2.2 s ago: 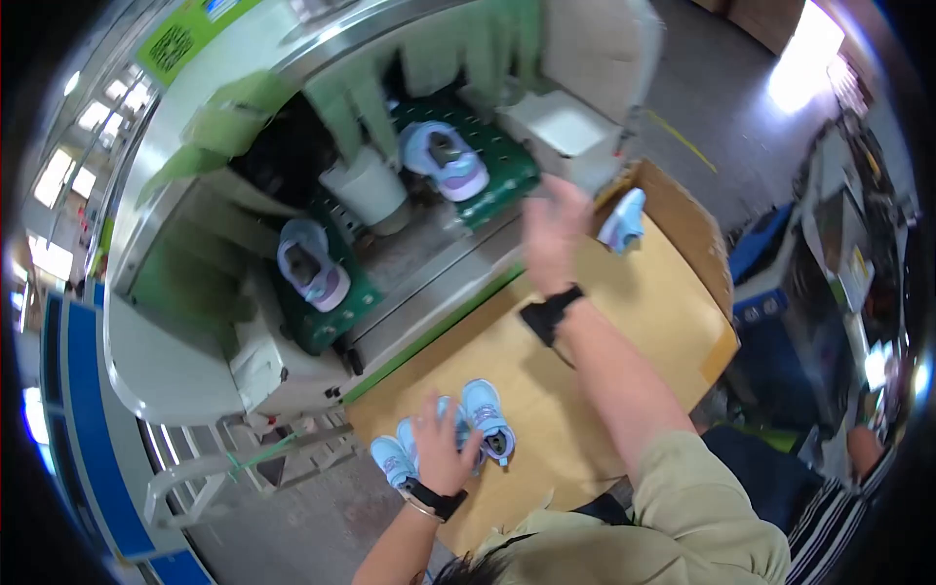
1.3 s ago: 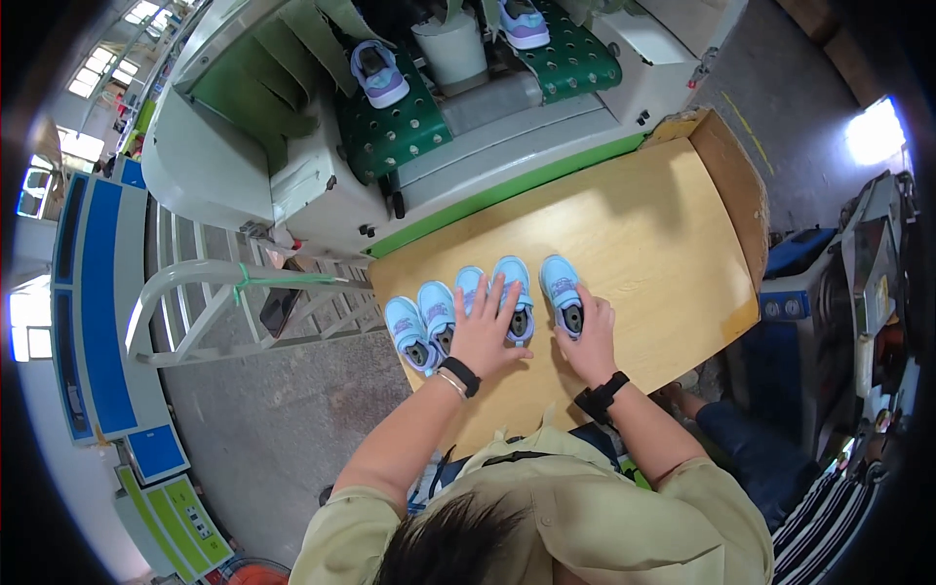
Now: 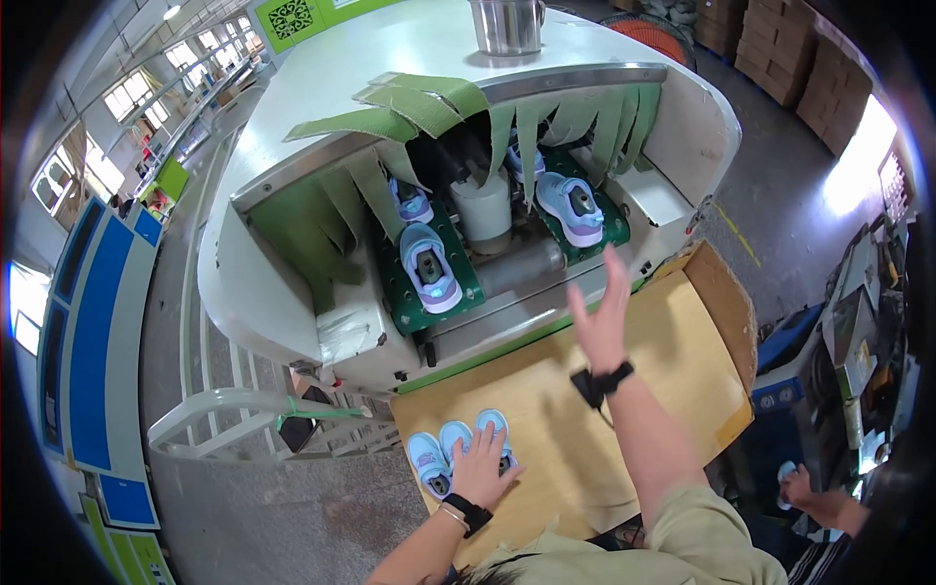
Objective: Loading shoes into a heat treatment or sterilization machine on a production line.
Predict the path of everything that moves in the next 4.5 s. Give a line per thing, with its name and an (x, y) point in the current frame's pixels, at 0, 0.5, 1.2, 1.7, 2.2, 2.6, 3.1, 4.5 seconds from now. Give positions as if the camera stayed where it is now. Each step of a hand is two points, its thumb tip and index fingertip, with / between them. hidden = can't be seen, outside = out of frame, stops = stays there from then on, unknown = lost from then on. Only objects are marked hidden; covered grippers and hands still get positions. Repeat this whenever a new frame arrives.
light blue child's sneaker: (494, 436) (494, 436) (494, 436) (513, 428) (455, 271) stops
light blue child's sneaker: hidden (660, 301) (668, 309) (561, 436) (588, 272) (561, 200) stops
left hand: (521, 463)/(501, 426) (507, 481)/(495, 425) (504, 489)/(486, 439) (528, 472)/(499, 421) (477, 317)/(404, 270) (492, 476)/(471, 444) (480, 467)/(467, 443) (481, 467)/(476, 431)
right hand: (574, 290)/(607, 251) (558, 507)/(554, 483) (658, 300)/(669, 313) (574, 462)/(581, 430) (595, 307)/(624, 258) (558, 333)/(573, 290) (554, 513)/(551, 490) (512, 486)/(522, 460)

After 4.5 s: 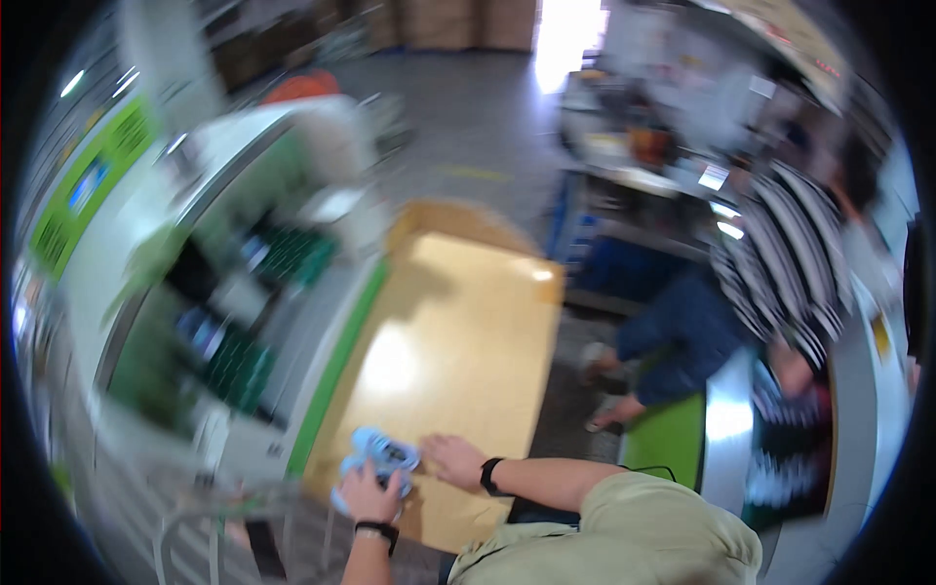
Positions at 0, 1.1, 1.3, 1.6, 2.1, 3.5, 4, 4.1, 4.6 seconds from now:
left hand: (398, 478)/(369, 459) (415, 445)/(391, 432) (406, 448)/(382, 435) (395, 444)/(372, 433) (387, 443)/(367, 433) (384, 439)/(361, 428) (387, 444)/(366, 434) stops
right hand: (437, 471)/(421, 448) outside (566, 575)/(568, 576) (535, 570)/(534, 568) (536, 581)/(537, 578) stops

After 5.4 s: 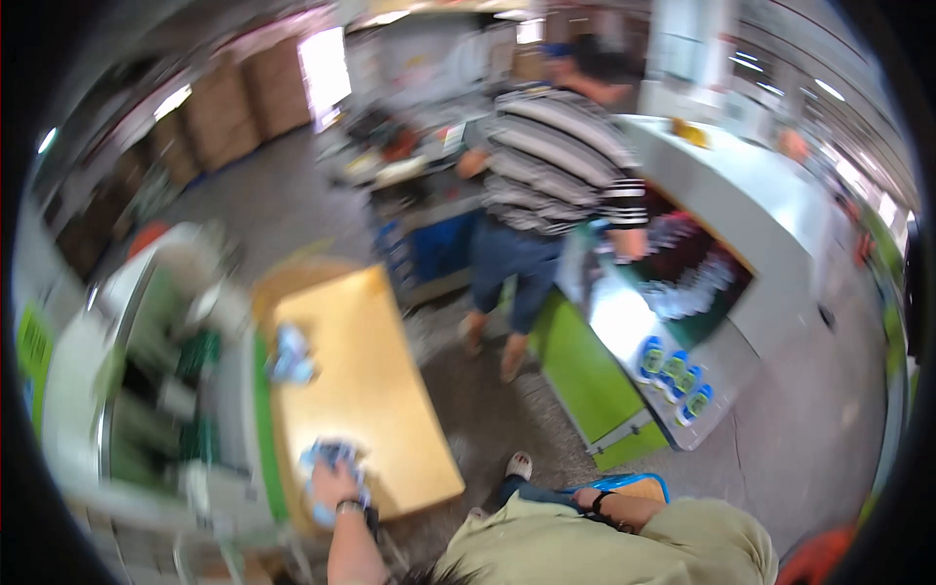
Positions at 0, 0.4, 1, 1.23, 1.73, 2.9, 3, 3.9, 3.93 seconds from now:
light blue child's sneaker: (333, 453) (333, 453) (333, 453) (333, 453) (302, 446) (147, 424) stops
light blue child's sneaker: (291, 369) (291, 369) (292, 378) (310, 404) (306, 415) (158, 342) stops
light blue child's sneaker: (291, 341) (291, 341) (291, 341) (291, 341) (291, 341) (317, 458) (315, 453) (324, 464) (324, 464)
left hand: (340, 462)/(322, 458) (343, 467)/(317, 463) (351, 470)/(322, 472) (352, 449)/(319, 467) (312, 447)/(291, 453) (331, 472)/(316, 484) (333, 472)/(316, 483) (317, 498)/(305, 506) (317, 492)/(301, 498)
right hand: (570, 504)/(570, 505) (548, 461)/(549, 459) (291, 383)/(283, 364) (310, 391)/(292, 393) (320, 421)/(305, 398) (339, 461)/(314, 451) (336, 459)/(311, 445) (519, 399)/(526, 399) (526, 400)/(532, 400)

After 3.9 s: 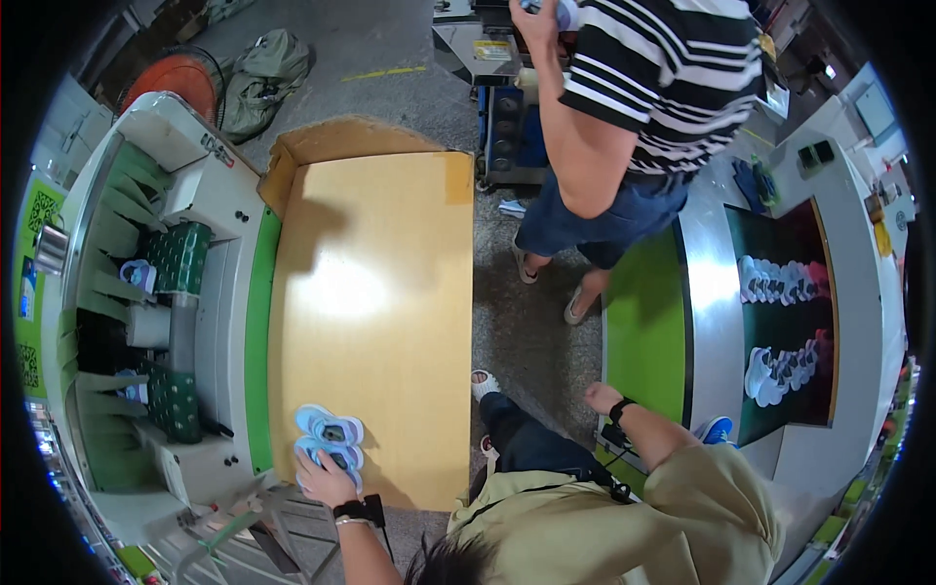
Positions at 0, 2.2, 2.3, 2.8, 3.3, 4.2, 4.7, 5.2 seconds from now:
light blue child's sneaker: hidden (361, 250) (361, 250) (361, 250) (364, 243) (338, 398) (335, 385) (281, 396)
light blue child's sneaker: hidden hidden hidden hidden hidden (283, 282) (335, 260) (318, 347)
left hand: (322, 451)/(304, 447) (475, 527)/(437, 512) (482, 495)/(434, 478) (483, 453)/(453, 435) (491, 449)/(460, 429) (359, 408)/(319, 404) (391, 380)/(338, 373) (321, 393)/(293, 394)
right hand: (581, 397)/(586, 399) (474, 314)/(475, 313) (466, 327)/(467, 325) (525, 344)/(530, 338) (395, 240)/(357, 228) (375, 386)/(360, 378) (351, 276)/(356, 237) (352, 355)/(332, 318)

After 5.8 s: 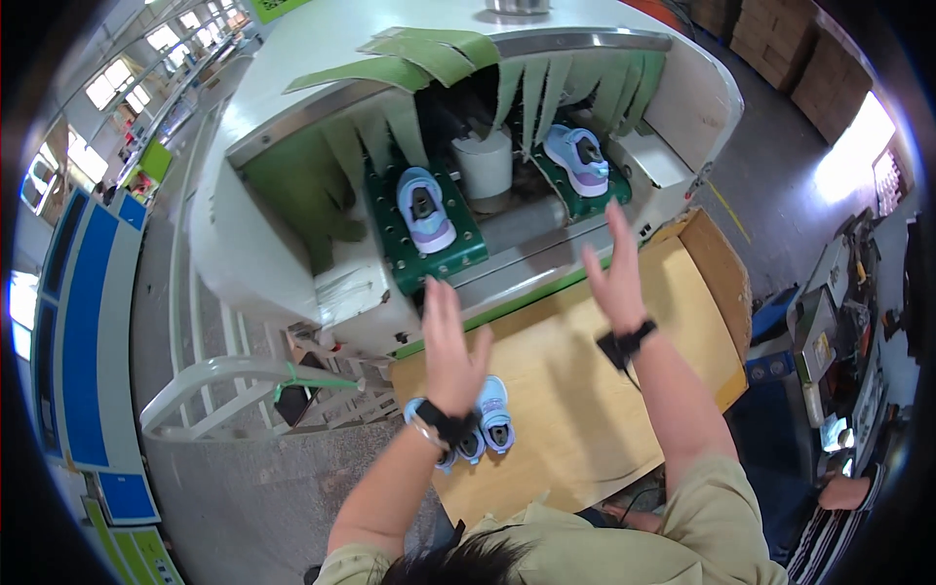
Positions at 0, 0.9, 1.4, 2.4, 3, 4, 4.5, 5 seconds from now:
light blue child's sneaker: (494, 412) (494, 412) (511, 412) (408, 206) (411, 197) (411, 197) (411, 197) hidden
light blue child's sneaker: hidden (665, 345) (644, 327) (571, 158) (565, 142) (565, 142) (565, 142) hidden
light blue child's sneaker: hidden hidden hidden hidden hidden (584, 306) (588, 309) (538, 355)
left hand: (487, 331)/(448, 284) (503, 424)/(484, 395) (512, 431)/(497, 399) (438, 229)/(401, 196) (475, 429)/(462, 407) (472, 422)/(460, 400) (476, 436)/(464, 415) (475, 426)/(464, 406)
right hand: (587, 248)/(613, 206) (550, 474)/(553, 422) (630, 310)/(650, 310) (572, 193)/(597, 147) (561, 477)/(551, 432) (558, 465)/(552, 423) (561, 326)/(581, 297) (525, 376)/(538, 345)

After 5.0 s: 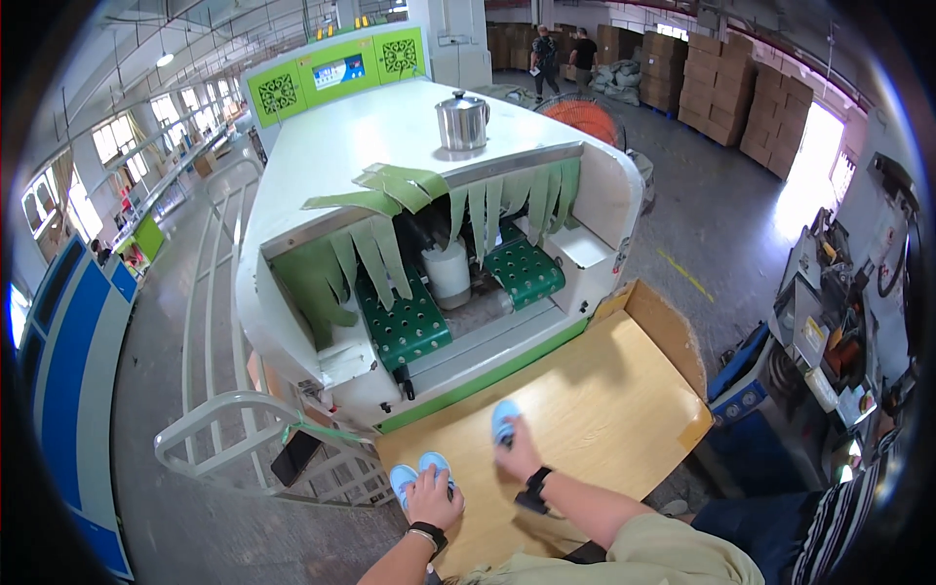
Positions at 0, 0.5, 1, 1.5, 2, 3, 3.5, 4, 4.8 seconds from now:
light blue child's sneaker: (506, 424) (467, 469) stops
light blue child's sneaker: hidden hidden hidden hidden (621, 395) (621, 395) (577, 390) (499, 471) (503, 474)
right hand: (498, 446)/(507, 419) (540, 546)/(518, 504) (539, 547)/(517, 503) unknown

